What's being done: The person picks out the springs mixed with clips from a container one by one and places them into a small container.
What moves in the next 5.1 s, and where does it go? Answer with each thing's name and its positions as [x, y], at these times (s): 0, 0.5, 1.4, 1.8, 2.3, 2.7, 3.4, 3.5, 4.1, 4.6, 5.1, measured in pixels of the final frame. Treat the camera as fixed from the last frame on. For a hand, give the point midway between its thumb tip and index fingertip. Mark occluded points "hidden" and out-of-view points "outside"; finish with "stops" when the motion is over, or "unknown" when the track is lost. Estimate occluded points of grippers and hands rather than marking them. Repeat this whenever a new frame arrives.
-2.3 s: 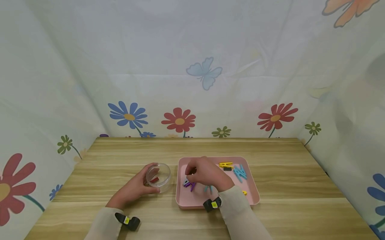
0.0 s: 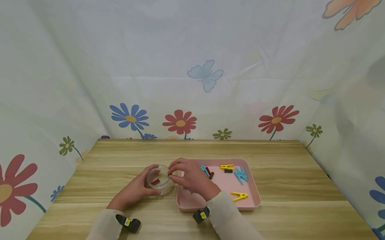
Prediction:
small red spring: [170, 173] [168, 174] [166, 175] [165, 176] [165, 177] [165, 177] [153, 180] stops

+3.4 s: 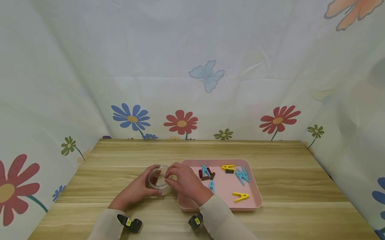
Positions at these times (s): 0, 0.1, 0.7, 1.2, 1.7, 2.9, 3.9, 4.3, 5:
right hand: [162, 178] [162, 178] [164, 174] [163, 175] [170, 169] [182, 162] [190, 160] [192, 165] [196, 174]

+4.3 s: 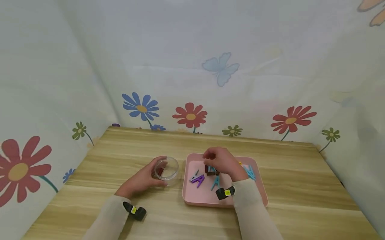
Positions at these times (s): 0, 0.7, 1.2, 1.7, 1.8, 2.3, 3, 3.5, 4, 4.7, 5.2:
small dark brown spring: [211, 173] [211, 173] hidden hidden hidden hidden hidden hidden [206, 171] [205, 168] [202, 165]
right hand: [199, 159] [202, 168] [202, 170] [203, 172] [203, 172] [204, 174] [203, 175] [202, 174] [201, 171] [199, 168] [196, 166]

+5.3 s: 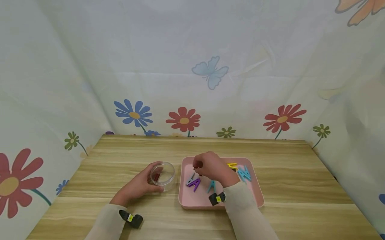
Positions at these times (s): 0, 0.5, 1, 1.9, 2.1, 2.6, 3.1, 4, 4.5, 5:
small dark brown spring: [197, 168] [193, 166] [190, 163] [185, 164] [183, 164] [181, 165] [177, 167] [172, 171] stops
right hand: [191, 169] [185, 168] [182, 165] [177, 165] [176, 164] [174, 166] [169, 168] [165, 172] stops

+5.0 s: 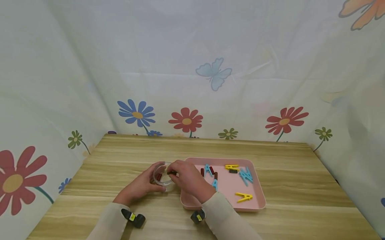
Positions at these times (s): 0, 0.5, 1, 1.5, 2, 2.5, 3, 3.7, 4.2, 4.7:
right hand: [164, 173] [164, 173] [164, 173] [165, 172] [169, 168] [172, 164] [176, 161] [183, 155] [189, 153] [193, 151]

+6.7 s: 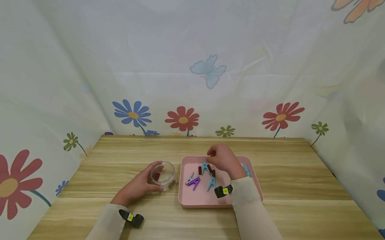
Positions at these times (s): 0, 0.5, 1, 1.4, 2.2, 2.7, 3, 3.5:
right hand: [202, 156] [204, 160] [206, 164] [206, 166] [208, 169] [206, 172] [208, 173] [209, 169]

